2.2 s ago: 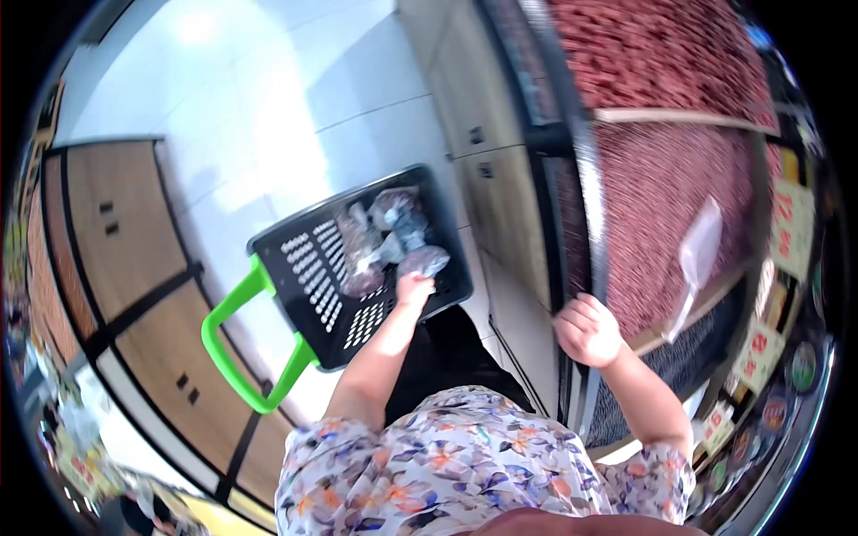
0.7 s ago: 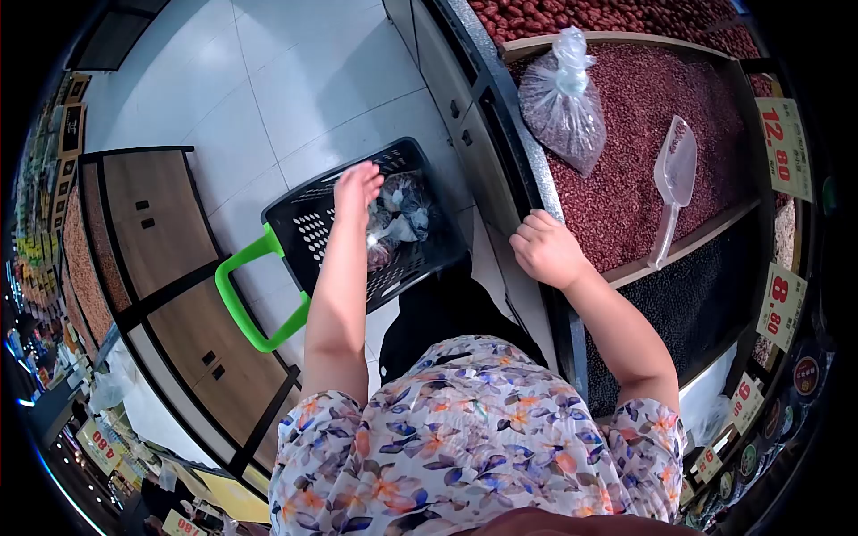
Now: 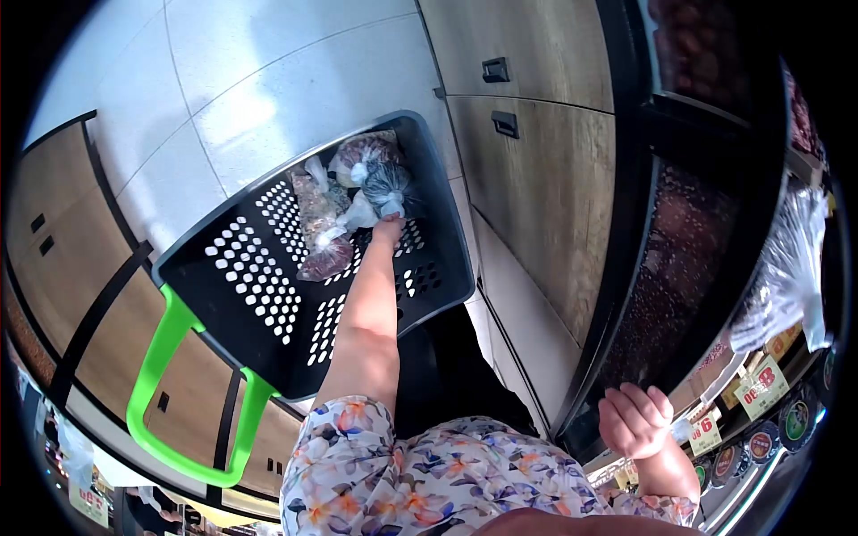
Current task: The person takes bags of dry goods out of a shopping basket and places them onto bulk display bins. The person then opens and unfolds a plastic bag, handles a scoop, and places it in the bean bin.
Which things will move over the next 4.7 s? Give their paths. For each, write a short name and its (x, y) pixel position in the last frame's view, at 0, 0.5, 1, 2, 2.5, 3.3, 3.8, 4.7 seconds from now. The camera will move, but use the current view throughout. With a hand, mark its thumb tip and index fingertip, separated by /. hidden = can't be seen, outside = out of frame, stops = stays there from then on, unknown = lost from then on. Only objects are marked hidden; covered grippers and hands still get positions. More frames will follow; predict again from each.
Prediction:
clear bag of red beans: (780, 275) (780, 275) (780, 275) (780, 275) (780, 275) (763, 245) (750, 223) (803, 281)
clear bag of black beans: (387, 189) (390, 196) (429, 296) (687, 455) (703, 414) stops
clear plastic scoop: (765, 319) (765, 319) (765, 319) (765, 319) (765, 319) (779, 349) (772, 328) (776, 319)
left hand: (405, 215)/(398, 210) (389, 209)/(390, 215) (429, 341)/(430, 353) (630, 533)/(644, 515) (748, 359)/(774, 302) (786, 266)/(785, 210) (791, 232)/(785, 198) unknown
right hand: (614, 406)/(609, 400) (615, 408)/(610, 402) (616, 430)/(626, 427) (701, 467)/(707, 450) (718, 459)/(737, 467) (750, 400)/(758, 369) (745, 373)/(755, 350) (736, 358)/(759, 352)

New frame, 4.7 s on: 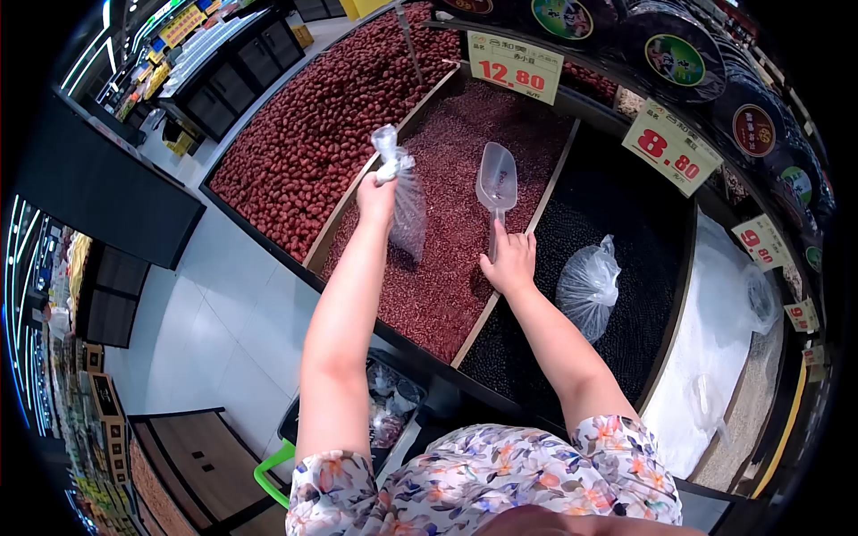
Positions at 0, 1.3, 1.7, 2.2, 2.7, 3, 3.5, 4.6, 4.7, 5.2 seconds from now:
clear bag of red beans: (404, 201) (428, 180) stops
clear bag of red dates: (382, 379) (382, 379) (382, 379) (387, 384) (392, 389) (395, 391) (385, 382) (325, 189) stops
left hand: (396, 173)/(391, 168) (359, 430)/(362, 431) (369, 403)/(367, 401) (386, 382)/(381, 378) (386, 381)/(380, 379) (382, 378)/(382, 378) (380, 381)/(384, 379) (276, 221)/(290, 207) (271, 252)/(284, 239) (314, 443)/(315, 441)
right hand: (485, 253)/(501, 217) (338, 331)/(317, 317) (336, 332)/(318, 320) (340, 333)/(330, 321) stops

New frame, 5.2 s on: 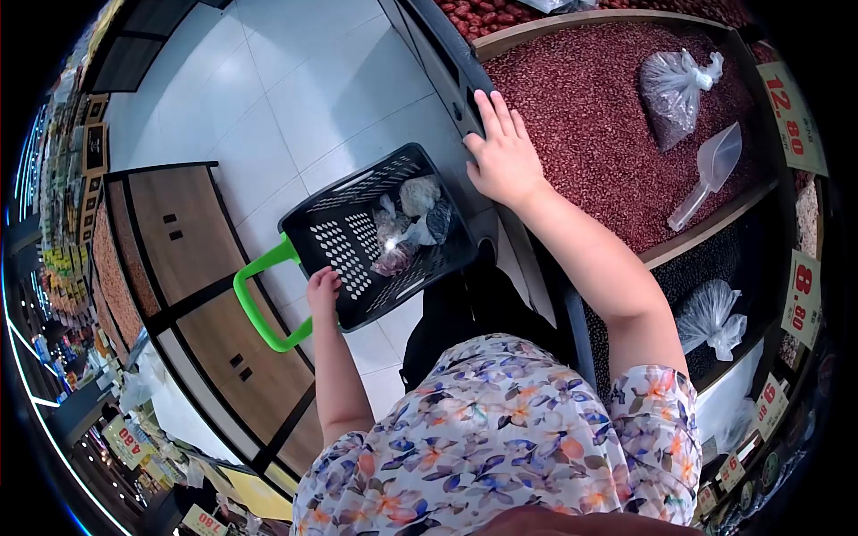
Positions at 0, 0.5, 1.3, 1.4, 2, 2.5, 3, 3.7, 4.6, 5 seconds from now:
clear bag of black rice: (438, 221) (438, 221) (438, 221) (438, 221) (445, 214) (445, 216) (427, 213) (415, 284) (661, 516) (667, 517)
clear bag of white sago: (420, 233) (420, 233) (420, 233) (420, 233) (416, 232) (415, 231) (408, 225) hidden (629, 517) (651, 520)
clear bag of pale barley: (420, 196) (420, 196) (420, 196) (420, 196) (418, 199) (419, 198) (407, 197) (392, 239) (697, 448) (693, 467)
left hand: (330, 267)/(331, 261) (413, 234)/(410, 235) (435, 218)/(422, 206) (435, 216)/(424, 203) (437, 214)/(426, 194) (434, 215)/(432, 206) (422, 219)/(415, 210) (398, 285)/(388, 262) (663, 490)/(691, 474) (682, 495)/(700, 486)
right hand: (477, 154)/(480, 139) (470, 157)/(455, 136) unknown

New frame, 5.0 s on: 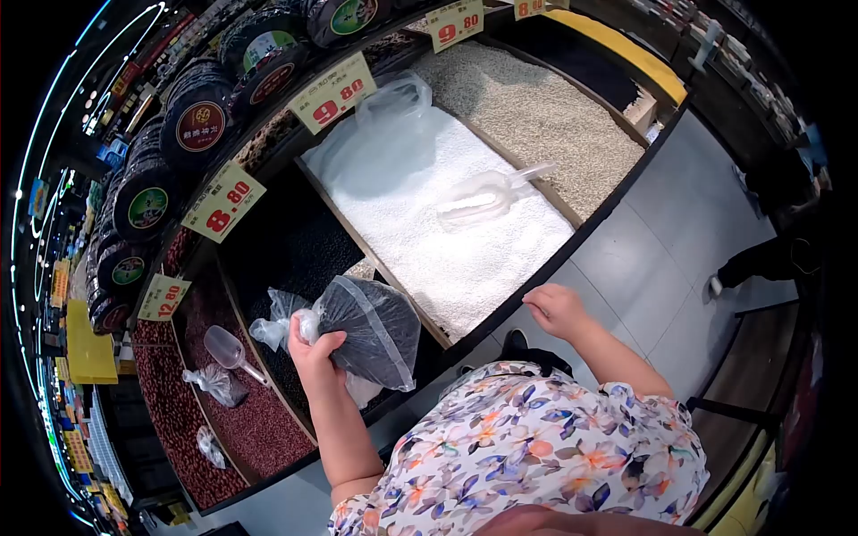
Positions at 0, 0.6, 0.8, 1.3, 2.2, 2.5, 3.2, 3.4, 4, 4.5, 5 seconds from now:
clear bag of black rice: (367, 331) (510, 113) (533, 94) (557, 119) (560, 139) (573, 137) (581, 77) stops
clear bag of white sago: (361, 389) (512, 126) (525, 99) (538, 118) (537, 112) (537, 112) (537, 112) (537, 112) (528, 125) (524, 112) (462, 132)
clear bag of pale barley: (359, 273) (464, 150) (488, 124) (530, 82) (512, 96) stops
left hand: (340, 332)/(318, 309) (491, 92)/(476, 77) (519, 73)/(505, 59) (544, 97)/(526, 86) (515, 217)/(505, 211) (512, 238)/(502, 233) (508, 259)/(498, 252) (508, 261)/(499, 255) (517, 267)/(506, 262) (512, 297)/(502, 290) (504, 332)/(492, 328)
right hand: (533, 303)/(530, 299) (589, 192)/(586, 187) (598, 173)/(595, 169) (556, 121)/(563, 92) (569, 126)/(571, 116) (587, 124)/(582, 118) (598, 69)/(585, 67) (597, 70)/(588, 70) (526, 118)/(526, 112) (523, 83)/(518, 86) (452, 110)/(449, 110)

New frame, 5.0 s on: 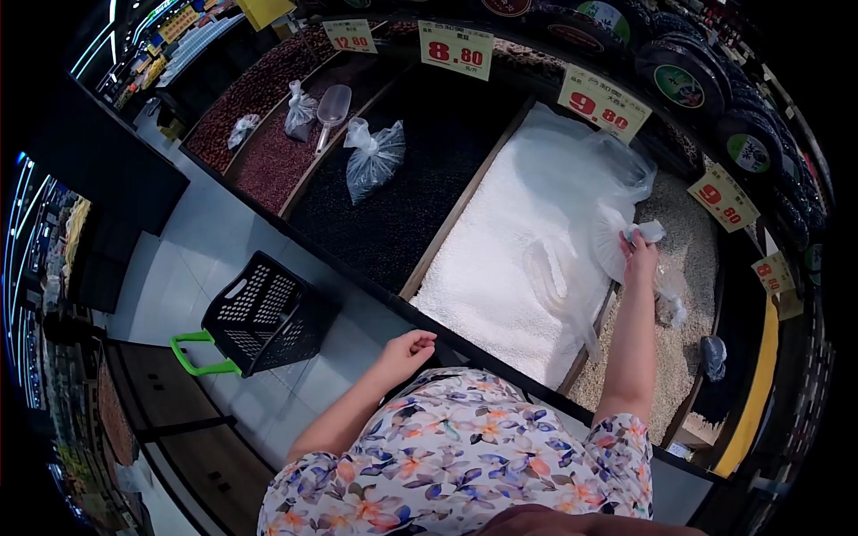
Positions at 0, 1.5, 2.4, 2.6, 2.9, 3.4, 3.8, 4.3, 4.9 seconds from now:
black shopping basket with green handle: (268, 315) (268, 315) (244, 293) (240, 284) (232, 266) (220, 245) (211, 228) (195, 209) (194, 203)
clear bag of white sago: (617, 244) (598, 230) stops
left hand: (432, 346)/(433, 334) (190, 366)/(190, 359) (230, 344)/(221, 337) (228, 323)/(219, 318) (224, 294)/(214, 289) (219, 263)/(210, 261) (210, 242)/(202, 241) (197, 220)/(192, 212) (196, 215)/(193, 207)
right hand: (635, 227)/(635, 225) (342, 227)/(340, 218) (309, 236)/(309, 227) (301, 229)/(300, 221) (293, 211)/(292, 204) (252, 178)/(250, 173) (258, 175)/(259, 169) (219, 157)/(222, 150) (235, 160)/(239, 154)

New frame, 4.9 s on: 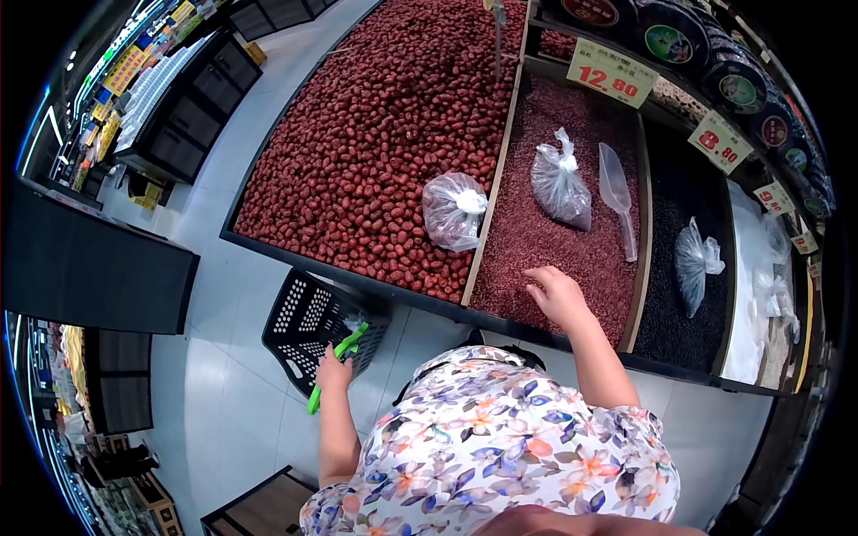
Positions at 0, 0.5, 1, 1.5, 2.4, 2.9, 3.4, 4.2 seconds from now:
black shopping basket with green handle: (322, 332) (312, 315) stops
clear bag of red dates: (454, 210) (454, 210) (454, 210) (452, 210) (464, 238) (449, 273) (439, 263) (443, 272)
left hand: (350, 357)/(326, 342) (265, 534)/(262, 519) (182, 331)/(182, 344) (173, 244)/(167, 271) (202, 290)/(199, 269) (443, 271)/(442, 258) (444, 289)/(446, 282) (422, 248)/(425, 245)
right hand: (530, 284)/(529, 271) (546, 277)/(545, 263) (515, 260)/(516, 247) (467, 213)/(477, 186) (485, 205)/(483, 204) (454, 249)/(452, 241) (452, 275)/(448, 264) (466, 274)/(455, 257)

